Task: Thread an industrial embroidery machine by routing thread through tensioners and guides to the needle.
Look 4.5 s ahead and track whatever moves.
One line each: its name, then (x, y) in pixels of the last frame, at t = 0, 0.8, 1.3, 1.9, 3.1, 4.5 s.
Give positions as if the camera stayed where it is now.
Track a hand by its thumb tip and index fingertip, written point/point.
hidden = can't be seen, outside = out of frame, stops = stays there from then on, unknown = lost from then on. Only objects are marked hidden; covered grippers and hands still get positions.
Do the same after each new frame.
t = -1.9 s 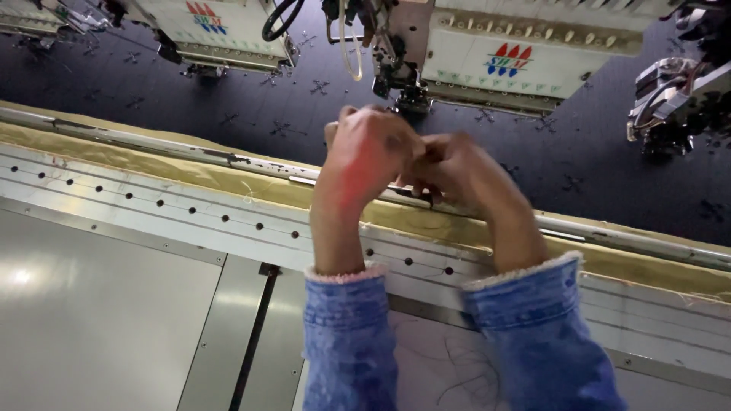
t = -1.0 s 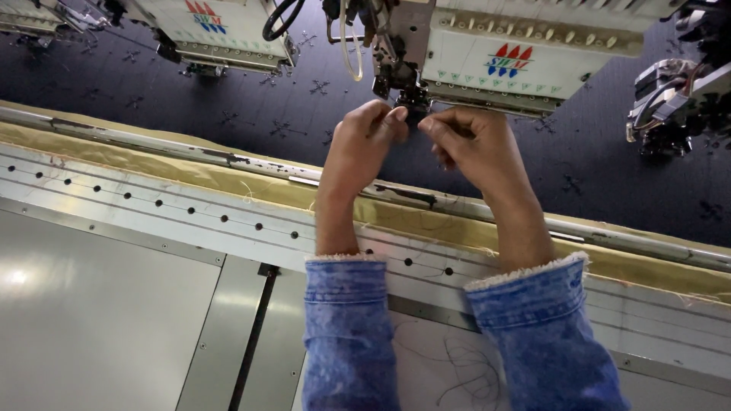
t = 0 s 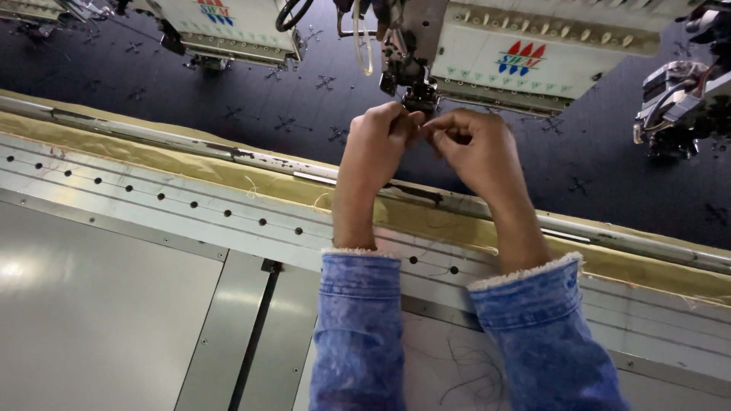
thin dark embroidery thread: (424, 123) (426, 105) (426, 105) (435, 105) (444, 104) (443, 106)
left hand: (411, 115)/(417, 127) (402, 90)/(400, 116) (405, 95)/(403, 119) (417, 107)/(420, 100) (417, 134)/(435, 85) (438, 113)/(431, 96)
right hand: (434, 126)/(423, 118) (447, 108)/(443, 116) (446, 108)/(441, 117) (447, 110)/(442, 118) (450, 110)/(442, 123) (459, 104)/(456, 109)

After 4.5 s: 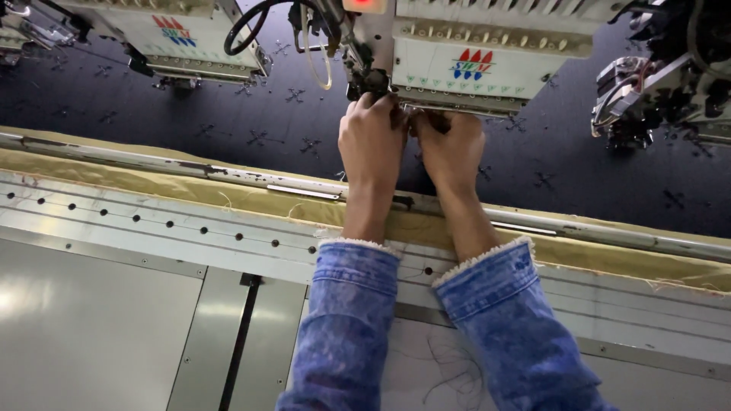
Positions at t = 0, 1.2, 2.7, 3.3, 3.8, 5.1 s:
thin dark embroidery thread: (408, 112) (405, 113) (403, 110) (404, 109) (402, 110) (394, 134)
left hand: (404, 119)/(396, 103) (386, 122)/(384, 115) (380, 109)/(385, 98) (378, 116)/(389, 103) (386, 110)/(390, 103) (385, 130)/(382, 133)
right hand: (420, 110)/(419, 115) (420, 118)/(412, 107) (415, 114)/(410, 119) (412, 115)/(408, 118) (409, 111)/(408, 118) (407, 141)/(392, 142)

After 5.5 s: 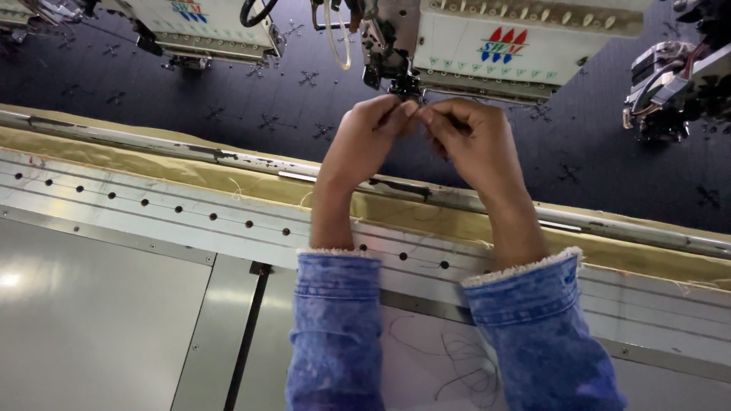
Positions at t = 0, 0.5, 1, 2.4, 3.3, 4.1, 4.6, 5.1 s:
thin dark embroidery thread: (418, 110) (414, 115) (420, 111) (413, 124) (407, 123) (417, 101) (431, 98) (431, 98)
left hand: (406, 107)/(412, 117) (410, 121)/(409, 111) (409, 129)/(410, 102) (402, 124)/(405, 124) (387, 119)/(403, 113) (393, 104)/(401, 95) (410, 114)/(423, 75) (406, 120)/(423, 75)
right hand: (433, 110)/(418, 109) (433, 115)/(422, 110) (430, 118)/(422, 111) (426, 127)/(410, 131) (422, 125)/(414, 116) (439, 100)/(438, 98) (439, 104)/(428, 112) (438, 100)/(427, 112)

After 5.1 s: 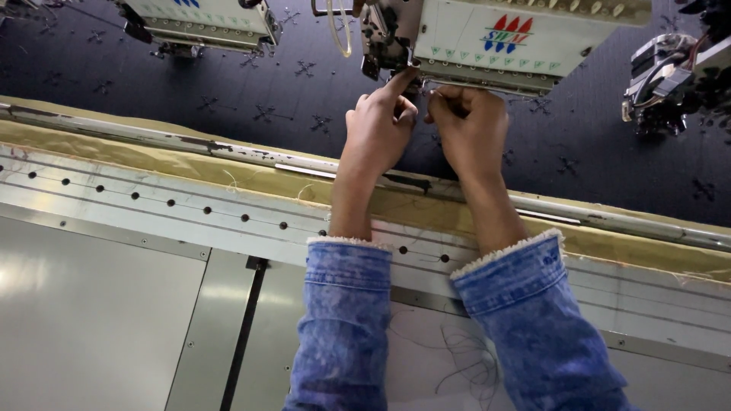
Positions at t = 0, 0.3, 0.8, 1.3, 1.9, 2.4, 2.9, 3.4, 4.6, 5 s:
left hand: (401, 115)/(418, 69) (404, 115)/(420, 69) (408, 106)/(409, 85) (408, 89)/(412, 92) (421, 97)/(412, 85) (412, 92)/(414, 78) (413, 91)/(413, 79) (415, 99)/(405, 83) (416, 95)/(411, 81) (404, 83)/(417, 74)
right hand: (434, 95)/(422, 107) (433, 94)/(423, 106) (433, 89)/(430, 103) (437, 95)/(429, 117) (439, 91)/(435, 87) (436, 93)/(433, 88) (439, 92)/(435, 91) (436, 94)/(432, 92) (434, 89)/(438, 84) (433, 90)/(432, 102)

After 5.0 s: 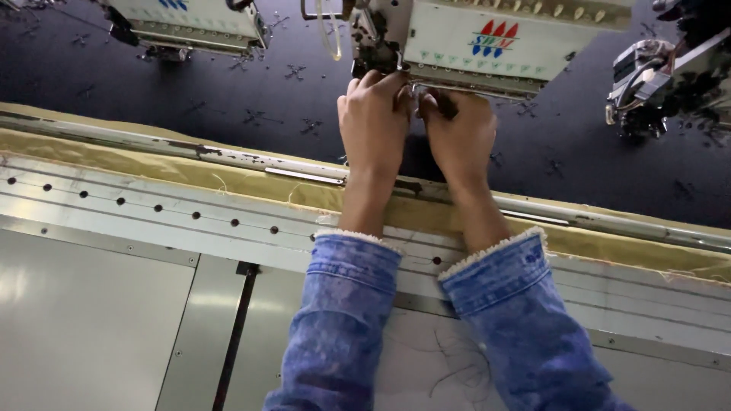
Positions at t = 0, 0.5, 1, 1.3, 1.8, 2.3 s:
left hand: (397, 92)/(410, 84) (411, 88)/(410, 75) (403, 85)/(409, 76) (410, 87)/(411, 64) (413, 89)/(414, 74) (404, 91)/(408, 83)
right hand: (426, 100)/(425, 111) (424, 94)/(415, 99) (426, 80)/(419, 99) (428, 80)/(422, 99) (433, 83)/(428, 109) (430, 91)/(426, 121)

